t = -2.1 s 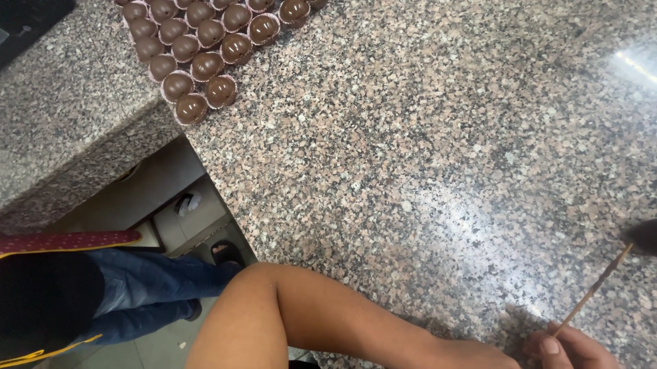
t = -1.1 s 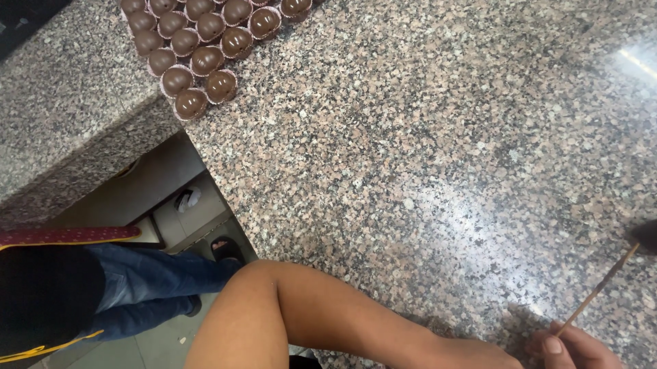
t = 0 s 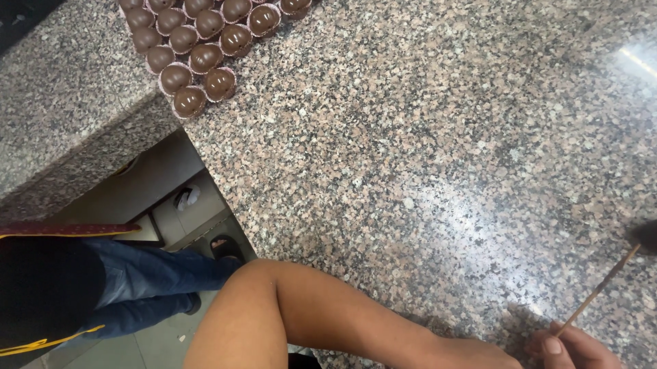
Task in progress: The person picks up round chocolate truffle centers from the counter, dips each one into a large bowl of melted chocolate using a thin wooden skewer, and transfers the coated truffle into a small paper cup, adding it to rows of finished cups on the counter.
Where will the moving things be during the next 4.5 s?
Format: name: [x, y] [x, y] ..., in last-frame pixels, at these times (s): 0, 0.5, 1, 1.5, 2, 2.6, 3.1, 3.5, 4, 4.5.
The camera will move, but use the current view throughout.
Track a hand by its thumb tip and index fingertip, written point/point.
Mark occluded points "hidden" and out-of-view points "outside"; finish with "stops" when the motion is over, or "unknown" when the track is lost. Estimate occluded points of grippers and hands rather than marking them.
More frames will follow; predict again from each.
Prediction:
thin wooden skewer: [598, 289] [598, 290] [597, 289] [601, 289] [594, 283] [579, 278] [557, 265] [534, 259] [501, 253] [489, 248]
right hand: [550, 335]/[552, 328] [552, 335]/[559, 328] [552, 337]/[555, 328] [555, 337]/[559, 328] [548, 335]/[546, 327] [538, 336]/[546, 328] [529, 327]/[534, 315] [512, 316]/[522, 308] [494, 308]/[504, 300] [491, 306]/[502, 296]

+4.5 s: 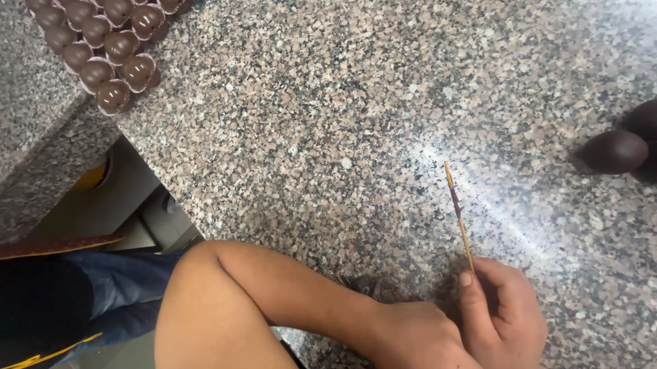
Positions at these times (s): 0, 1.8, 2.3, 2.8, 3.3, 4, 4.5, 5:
thin wooden skewer: [459, 215] hidden hidden hidden [517, 247] outside outside outside

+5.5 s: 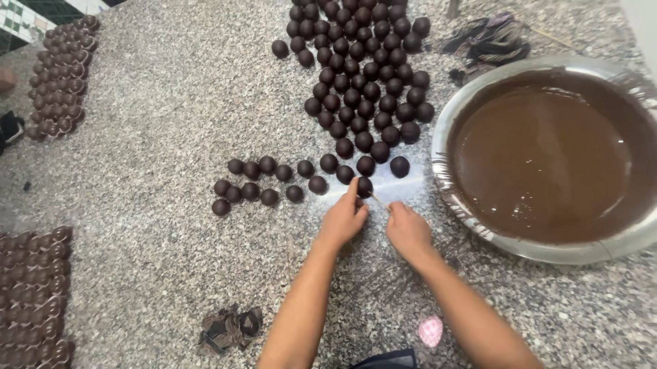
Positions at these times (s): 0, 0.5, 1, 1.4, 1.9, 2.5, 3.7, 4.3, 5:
thin wooden skewer: [380, 203] [485, 195] [523, 162] [524, 161] [540, 161] [553, 162] [542, 220] [551, 231] [540, 229]
round chocolate truffle: [364, 188] [460, 167] [503, 150] [497, 149] [522, 143] [526, 144] [518, 192] [526, 196] [514, 198]
stack of pink paper cups: [430, 330] [430, 330] [430, 330] [430, 330] [430, 330] [430, 330] [430, 330] [407, 352] outside
left hand: [365, 209]/[353, 178] [346, 321]/[343, 301] [308, 318]/[300, 301] [316, 325]/[310, 309] [313, 324]/[308, 308] [319, 328]/[316, 313] [392, 347]/[390, 326] [402, 344]/[396, 338] [386, 355]/[385, 345]
right hand: [393, 214]/[393, 210] [497, 218]/[498, 206] [538, 179]/[540, 172] [543, 174]/[539, 167] [559, 175]/[551, 167] [569, 173]/[564, 166] [554, 237]/[555, 236] [564, 249]/[562, 247] [554, 245]/[555, 243]

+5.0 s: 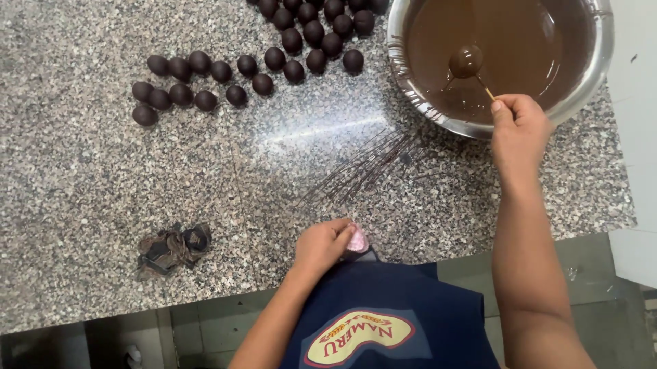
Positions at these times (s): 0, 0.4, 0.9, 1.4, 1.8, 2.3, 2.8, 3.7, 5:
thin wooden skewer: [487, 90] [489, 91] [486, 89] [492, 92] [490, 93] [488, 95] [487, 97] [482, 103] [374, 186]
round chocolate truffle: [466, 62] [468, 61] [470, 59] [473, 61] [471, 66] [469, 69] [468, 68] [463, 75] [344, 170]
small pink paper cup: hidden [364, 241] [364, 241] [363, 244] [358, 241] [352, 236] [346, 234] [342, 227] [338, 175]
stack of pink paper cups: [356, 240] [331, 237] hidden hidden hidden hidden hidden hidden [313, 241]
left hand: [352, 230]/[350, 224] [326, 229]/[326, 224] [355, 239]/[347, 227] [361, 237]/[357, 232] [358, 237]/[361, 230] [349, 235]/[350, 225] [349, 231]/[352, 224] [339, 219]/[347, 209] [312, 159]/[346, 160]
right hand: [497, 102]/[498, 102] [499, 101]/[498, 102] [495, 102]/[497, 103] [499, 105]/[501, 104] [502, 105]/[502, 105] [498, 108]/[500, 109] [495, 110]/[497, 110] [491, 115]/[494, 114] [388, 193]/[388, 188]

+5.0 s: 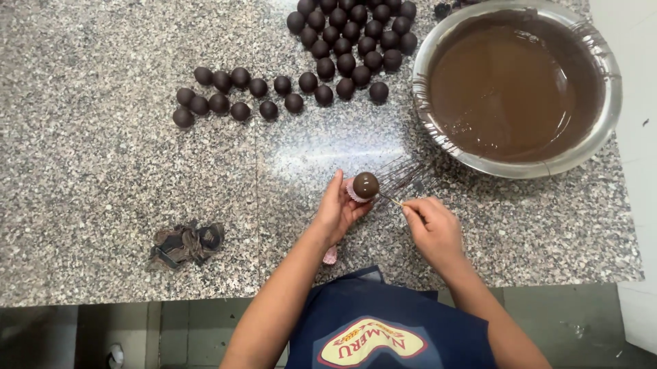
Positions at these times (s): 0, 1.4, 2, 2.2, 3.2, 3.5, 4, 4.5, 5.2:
thin wooden skewer: [393, 201] [381, 223] [372, 209] [364, 211] [357, 203] [328, 200] [247, 203] [70, 199] [27, 224]
round chocolate truffle: [365, 184] [351, 205] [346, 197] [335, 201] [327, 198] [295, 204] [222, 205] [47, 204] [7, 230]
small pink paper cup: [358, 190] [341, 209] [342, 202] [333, 206] [324, 205] [287, 218] [224, 208] [49, 206] [9, 230]
left hand: [337, 171]/[367, 178] [317, 187]/[344, 197] [318, 187]/[344, 185] [306, 193]/[332, 190] [297, 197]/[323, 190] [259, 211]/[281, 205] [164, 234]/[192, 216] [55, 238]/[75, 222] [12, 238]/[22, 224]
right hand: [406, 210]/[407, 205] [392, 232]/[393, 231] [386, 216]/[387, 211] [377, 218]/[378, 211] [371, 211]/[371, 205] [343, 202]/[342, 199] [259, 202]/[261, 199] [79, 198]/[85, 197] [33, 221]/[35, 219]

